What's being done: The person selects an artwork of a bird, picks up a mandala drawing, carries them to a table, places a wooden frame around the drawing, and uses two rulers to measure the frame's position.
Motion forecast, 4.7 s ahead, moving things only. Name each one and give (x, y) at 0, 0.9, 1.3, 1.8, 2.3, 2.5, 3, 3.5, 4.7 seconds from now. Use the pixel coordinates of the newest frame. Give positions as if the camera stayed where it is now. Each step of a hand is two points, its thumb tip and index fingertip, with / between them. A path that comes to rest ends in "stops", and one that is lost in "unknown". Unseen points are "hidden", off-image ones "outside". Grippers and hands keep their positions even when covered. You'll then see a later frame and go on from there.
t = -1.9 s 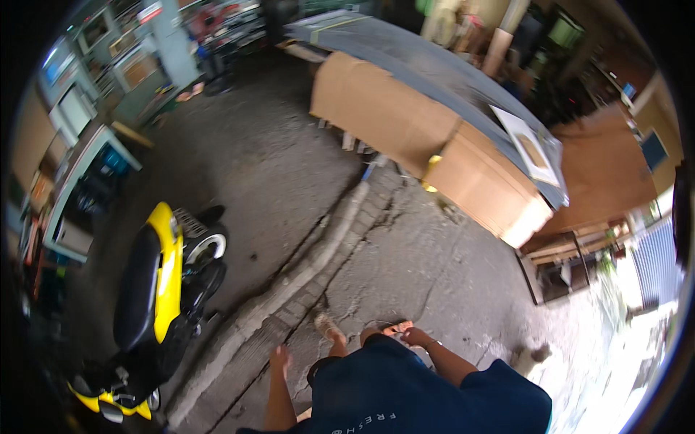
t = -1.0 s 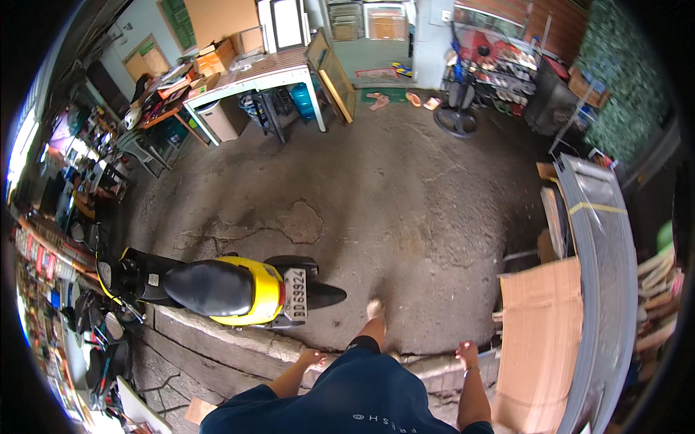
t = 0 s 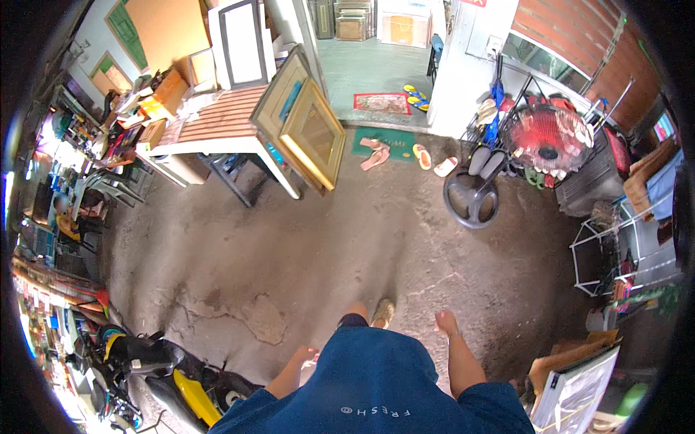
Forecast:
left hand: (317, 349)/(320, 354) (361, 101)/(361, 105) (366, 91)/(366, 95) (351, 98)/(351, 100) (362, 43)/(362, 45) (373, 43)/(373, 46) (392, 35)/(390, 36) (438, 16)/(436, 18) (451, 1)/(451, 2)
right hand: (434, 313)/(437, 320) (444, 192)/(446, 197) (426, 75)/(426, 79) (415, 60)/(416, 65) (416, 81)/(416, 85) (423, 70)/(423, 73) (446, 31)/(444, 33) (460, 50)/(459, 53) (488, 23)/(488, 24)

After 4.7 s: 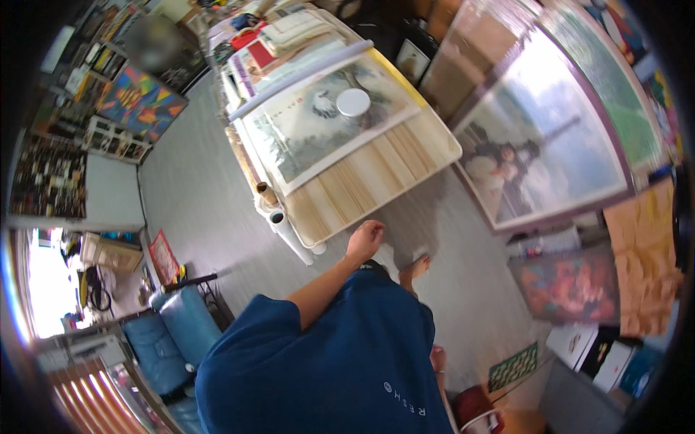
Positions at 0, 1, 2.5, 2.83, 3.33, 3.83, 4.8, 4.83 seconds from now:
bird painting in clear plastic sleeve: (324, 117) (323, 119) (352, 152) (349, 144) (356, 141) (359, 147) (358, 141) (358, 141)
jar with round white lid: (352, 104) (352, 104) (325, 68) stops
left hand: (380, 232)/(380, 229) (358, 144)/(362, 146) (392, 190)/(391, 195) (395, 190)/(394, 195) (391, 190)/(392, 194) (385, 139)/(370, 139) (383, 106)/(365, 100) (384, 105)/(365, 100)
right hand: (435, 343)/(432, 346) (402, 102)/(404, 95) (331, 74)/(320, 60) (386, 83)/(375, 70) (393, 75)/(389, 70) (395, 72)/(391, 71) (416, 89)/(411, 93) (418, 91)/(413, 95)

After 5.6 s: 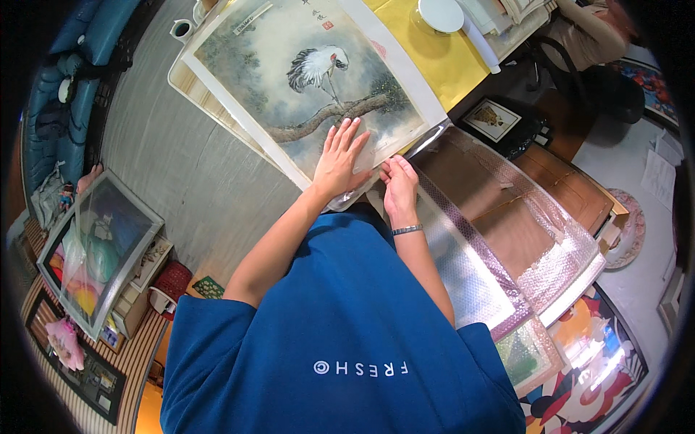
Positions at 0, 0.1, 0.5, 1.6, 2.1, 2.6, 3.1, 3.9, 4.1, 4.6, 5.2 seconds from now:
bird painting in clear plastic sleeve: (309, 89) (310, 89) (314, 86) (314, 86) (313, 85) (312, 85) (313, 87) (313, 81) (328, 80) (338, 90) (324, 111)
left hand: (370, 172)/(368, 132) (370, 173)/(369, 132) (371, 175)/(374, 137) (367, 169)/(373, 141) (367, 167)/(374, 141) (367, 168)/(373, 142) (367, 167)/(373, 146) (281, 70)/(270, 58) (238, 41)/(224, 33) (232, 49)/(232, 46) (208, 92)/(212, 96)
right hand: (393, 158)/(391, 154) (393, 158)/(391, 155) (390, 158)/(390, 149) (384, 157)/(393, 145) (381, 155)/(392, 147) (382, 156)/(394, 149) (386, 154)/(398, 148) (397, 141)/(399, 134) (418, 142)/(423, 132) (435, 146)/(456, 119) (438, 117)/(443, 104)

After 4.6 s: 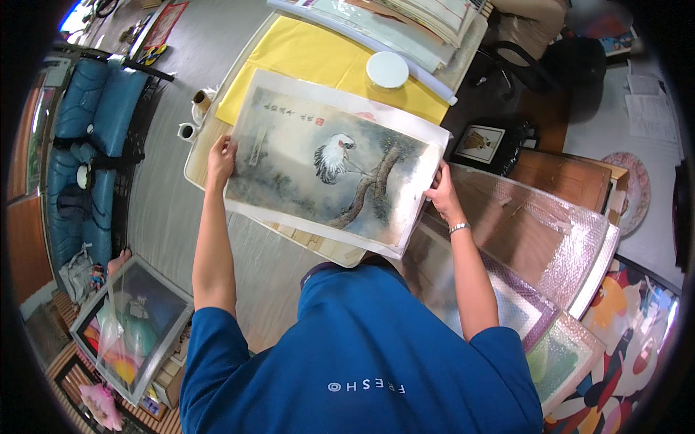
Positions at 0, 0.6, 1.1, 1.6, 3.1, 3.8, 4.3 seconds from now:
bird painting in clear plastic sleeve: (329, 163) (322, 183) (323, 183) (326, 182) (319, 180) stops
left hand: (235, 143)/(234, 140) (223, 182)/(227, 184) (221, 186)/(226, 187) (226, 189)/(228, 189) (229, 190)/(234, 190) (237, 192)/(219, 180) (233, 192)/(231, 189)
right hand: (422, 188)/(434, 158) (418, 161)/(420, 149) (419, 165)/(413, 155) (418, 161)/(415, 148) (402, 167)/(402, 160) (397, 164)/(398, 159) (397, 162)/(403, 154)

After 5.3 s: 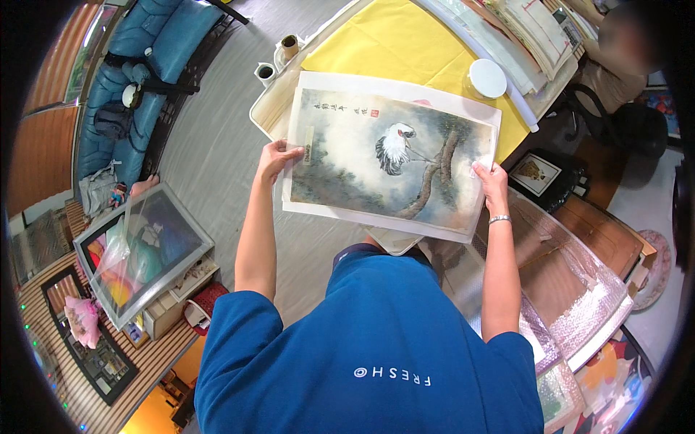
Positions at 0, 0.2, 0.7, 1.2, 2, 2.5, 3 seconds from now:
bird painting in clear plastic sleeve: (391, 156) (392, 157) (391, 156) (390, 158) (390, 161) (385, 169) (381, 167)
left hand: (303, 149)/(297, 148) (304, 150)/(300, 150) (290, 138)/(289, 135) (293, 143)/(290, 144) (290, 148)/(288, 149) (285, 170)/(283, 171) (289, 177)/(288, 178)
right hand: (477, 165)/(478, 164) (474, 165)/(475, 164) (474, 167)/(474, 164) (476, 166)/(476, 164) (487, 169)/(492, 166) (481, 167)/(488, 161) (483, 161)/(486, 161)

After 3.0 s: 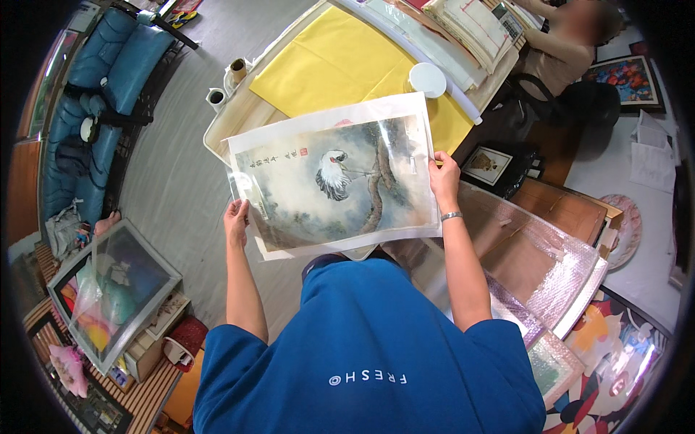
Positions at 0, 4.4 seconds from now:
bird painting in clear plastic sleeve: (332, 179) (375, 128)
left hand: (246, 200)/(245, 201) (425, 98)/(421, 62)

